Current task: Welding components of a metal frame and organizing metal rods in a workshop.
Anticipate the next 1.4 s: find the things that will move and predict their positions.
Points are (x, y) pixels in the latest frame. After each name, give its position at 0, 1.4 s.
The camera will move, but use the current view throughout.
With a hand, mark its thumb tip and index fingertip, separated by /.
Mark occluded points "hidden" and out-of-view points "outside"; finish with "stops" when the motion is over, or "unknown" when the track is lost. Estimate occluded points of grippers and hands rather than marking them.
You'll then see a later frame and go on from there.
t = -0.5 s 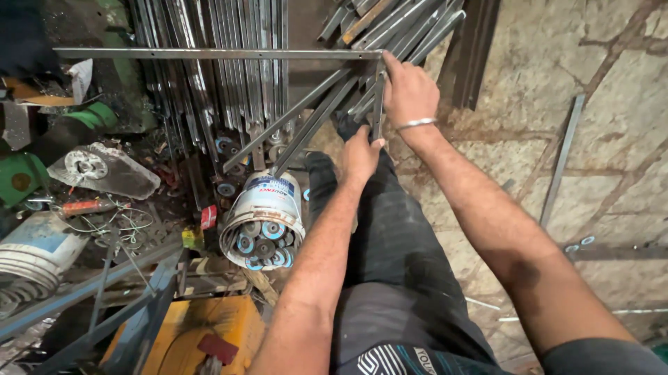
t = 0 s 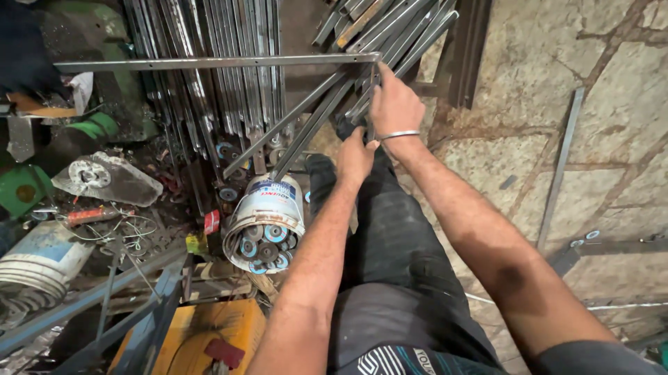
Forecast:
short square metal tube: (374, 104) (310, 159)
left hand: (375, 143)/(363, 129) (315, 204)/(317, 183)
right hand: (376, 90)/(382, 62) (312, 138)/(309, 137)

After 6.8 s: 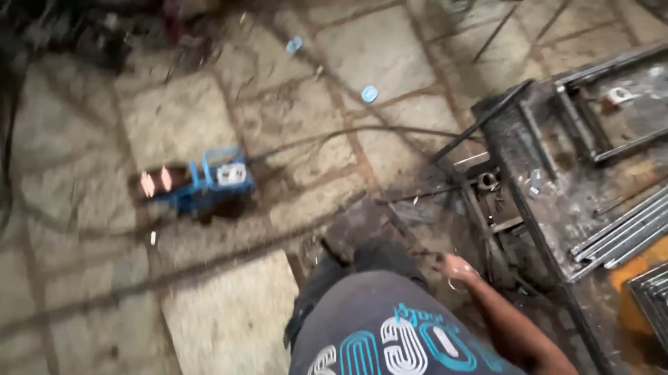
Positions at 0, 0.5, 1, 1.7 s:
right hand: (431, 266)/(436, 260) (400, 184)/(404, 185) (472, 45)/(476, 51) (519, 26)/(516, 47)

